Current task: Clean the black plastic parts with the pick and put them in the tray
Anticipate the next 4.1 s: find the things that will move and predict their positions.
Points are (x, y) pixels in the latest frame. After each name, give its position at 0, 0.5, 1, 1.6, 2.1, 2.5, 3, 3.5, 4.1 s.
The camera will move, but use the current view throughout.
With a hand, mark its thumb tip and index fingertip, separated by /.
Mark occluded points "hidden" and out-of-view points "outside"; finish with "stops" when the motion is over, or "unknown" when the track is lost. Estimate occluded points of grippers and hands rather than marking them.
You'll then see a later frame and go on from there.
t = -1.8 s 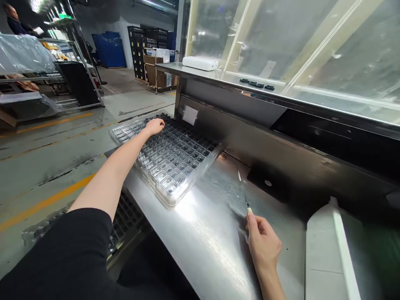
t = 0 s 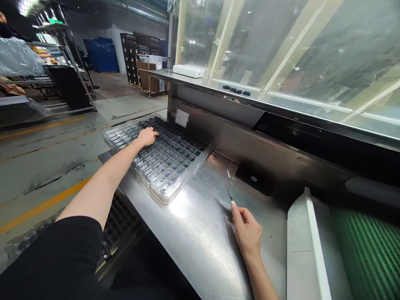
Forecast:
left hand: (155, 136)/(158, 135) (158, 138)/(157, 136) (159, 138)/(156, 136) (158, 136)/(157, 135) (156, 134)/(159, 133) (156, 133)/(160, 131) (172, 163)/(173, 163) (168, 165)/(169, 163) (152, 131)/(151, 131)

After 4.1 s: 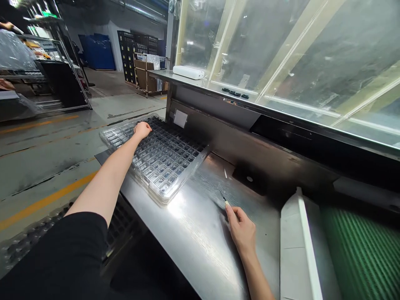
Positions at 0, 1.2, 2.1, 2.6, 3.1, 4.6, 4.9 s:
left hand: (152, 130)/(151, 130) (235, 129)/(240, 126) outside outside outside unknown
right hand: (228, 205)/(227, 214) (226, 199)/(226, 208) (222, 199)/(221, 204) (222, 201)/(221, 204) (223, 205)/(221, 206) unknown

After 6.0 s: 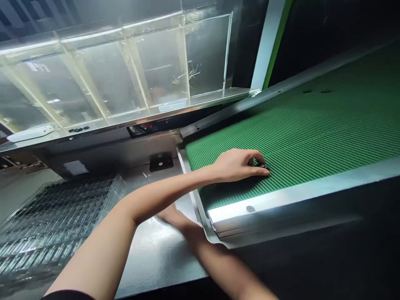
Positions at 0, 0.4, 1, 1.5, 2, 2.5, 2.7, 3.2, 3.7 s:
small black plastic part: (262, 167) (253, 167) (141, 193) (150, 203) (150, 202) (147, 203) stops
left hand: (270, 171)/(264, 166) (261, 173)/(254, 167) (146, 194)/(146, 190) (154, 204)/(154, 201) (153, 205)/(153, 198) (150, 204)/(153, 200) stops

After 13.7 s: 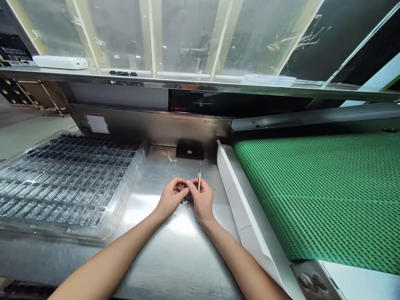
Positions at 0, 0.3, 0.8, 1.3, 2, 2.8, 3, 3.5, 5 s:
pick with cream handle and metal blade: (199, 179) (197, 180) (196, 179) (197, 182) (190, 179) (186, 182) stops
small black plastic part: hidden (186, 186) (185, 186) (179, 181) (175, 174) (178, 174) (179, 175) (177, 173) (176, 173)
left hand: (190, 188)/(187, 185) (189, 185)/(185, 186) (186, 182)/(184, 187) (179, 179)/(181, 178) (175, 173)/(176, 172) (179, 178)/(180, 171) (179, 178)/(181, 173) (178, 176)/(178, 169) (177, 176)/(178, 170)

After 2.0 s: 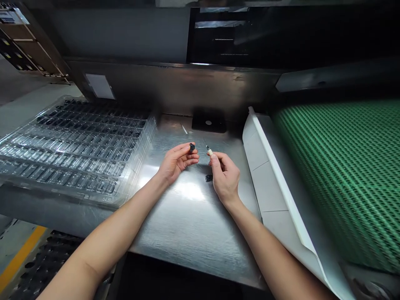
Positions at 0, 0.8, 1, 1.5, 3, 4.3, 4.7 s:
pick with cream handle and metal blade: (210, 153) (205, 156) (206, 156) (204, 157) (204, 157) (216, 160) (238, 153)
left hand: (192, 146)/(193, 144) (198, 152)/(198, 144) (198, 153)/(199, 147) (197, 150)/(195, 142) (196, 150)/(196, 142) (208, 163)/(209, 161) (204, 155)/(195, 159)
right hand: (213, 155)/(208, 156) (209, 157)/(203, 159) (210, 157)/(204, 158) (206, 159)/(202, 162) (207, 158)/(203, 161) (207, 162)/(214, 172) (225, 153)/(221, 160)

